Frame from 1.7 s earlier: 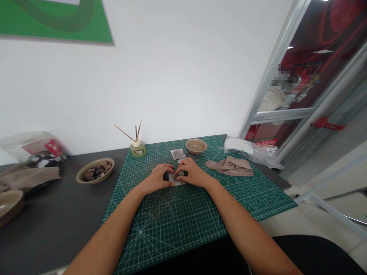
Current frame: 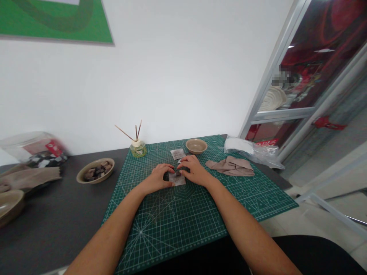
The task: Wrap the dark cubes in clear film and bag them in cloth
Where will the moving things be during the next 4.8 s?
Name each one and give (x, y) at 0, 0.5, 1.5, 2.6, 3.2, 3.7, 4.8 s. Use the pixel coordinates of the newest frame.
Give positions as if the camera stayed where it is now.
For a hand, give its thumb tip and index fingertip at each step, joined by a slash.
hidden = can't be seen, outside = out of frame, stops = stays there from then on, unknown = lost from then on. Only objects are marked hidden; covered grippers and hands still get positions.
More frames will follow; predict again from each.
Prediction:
right hand: (181, 171)/(177, 170) (180, 177)/(178, 174) (179, 181)/(176, 178) (180, 179)/(178, 175) (180, 179)/(179, 176) (181, 178)/(180, 175) (181, 170)/(181, 170)

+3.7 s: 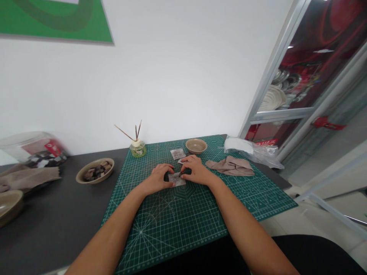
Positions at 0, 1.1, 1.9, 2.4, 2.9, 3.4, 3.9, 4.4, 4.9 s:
right hand: (180, 178)/(180, 175) (181, 170)/(181, 170) (180, 181)/(178, 179) (178, 179)/(179, 175) (179, 175)/(180, 174) (181, 178)/(181, 177) stops

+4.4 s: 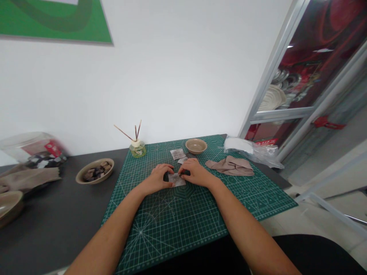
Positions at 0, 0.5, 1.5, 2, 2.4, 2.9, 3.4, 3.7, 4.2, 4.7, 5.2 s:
small dark cube: (179, 175) (181, 176) (181, 176) (180, 177) (181, 179) (179, 178) (176, 175) (179, 174) (180, 175) (180, 178) (184, 167)
right hand: (181, 177)/(179, 176) (183, 177)/(179, 177) (184, 177)/(178, 175) (181, 179)/(180, 176) (180, 181)/(180, 178) (179, 181)/(180, 178) (178, 177)/(177, 174) (182, 172)/(180, 172) (181, 178)/(182, 175) (181, 180)/(181, 177) (182, 168)/(184, 167)

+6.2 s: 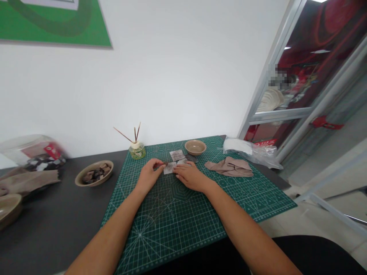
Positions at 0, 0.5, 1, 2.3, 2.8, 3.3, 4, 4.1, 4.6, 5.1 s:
small dark cube: (164, 164) (169, 170) (170, 170) (171, 167) hidden hidden hidden hidden (174, 169) (173, 166)
taupe cloth: (230, 167) (236, 167) (188, 173) (183, 177) (181, 176) (181, 179) (180, 181) stops
left hand: (164, 165)/(163, 165) (171, 171)/(170, 172) (170, 172)/(170, 172) (171, 167)/(172, 172) (172, 166)/(171, 170) (174, 169)/(173, 169) (173, 172)/(173, 168) (174, 172)/(174, 168) (175, 172)/(175, 167) (174, 171)/(174, 170)
right hand: (177, 176)/(171, 173) (210, 163)/(208, 164) (185, 160)/(182, 161) (174, 164)/(174, 164) (173, 163)/(172, 165) (177, 160)/(175, 166) (174, 163)/(174, 168) (175, 162)/(175, 168) (179, 157)/(179, 165) (173, 161)/(175, 166)

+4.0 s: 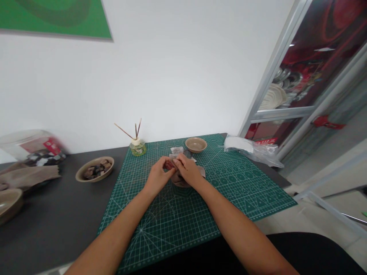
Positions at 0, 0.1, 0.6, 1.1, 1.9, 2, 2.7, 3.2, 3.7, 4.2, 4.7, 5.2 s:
small dark cube: hidden hidden (176, 166) (174, 163) (172, 159) (173, 159) hidden hidden hidden (173, 163) stops
left hand: (174, 169)/(174, 165) (175, 169)/(175, 165) (177, 169)/(177, 164) (175, 168)/(175, 167) (172, 159)/(174, 158) (173, 160)/(174, 159) (174, 162)/(174, 164) (172, 160)/(174, 161) (173, 162)/(175, 163) (173, 164)/(174, 162) stops
right hand: (175, 160)/(175, 165) (177, 159)/(176, 165) (181, 154)/(181, 162) (175, 158)/(176, 163) (185, 153)/(183, 157) (182, 154)/(180, 157) (175, 160)/(173, 163) (174, 160)/(171, 160) (171, 163)/(171, 163) (180, 154)/(176, 158) (174, 159)/(174, 168) (175, 158)/(173, 166)

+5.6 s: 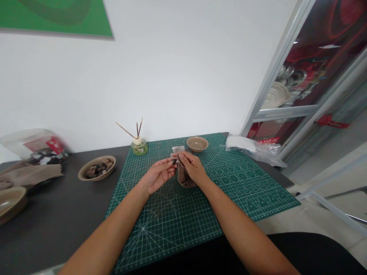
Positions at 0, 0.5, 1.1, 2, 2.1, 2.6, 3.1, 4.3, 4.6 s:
right hand: (179, 155)/(171, 157) (176, 157)/(174, 165) (176, 159)/(173, 165) (181, 156)/(176, 155) (183, 155)/(180, 151) (175, 161)/(173, 152) (175, 161)/(168, 159) (178, 160)/(177, 160) (178, 159)/(177, 159)

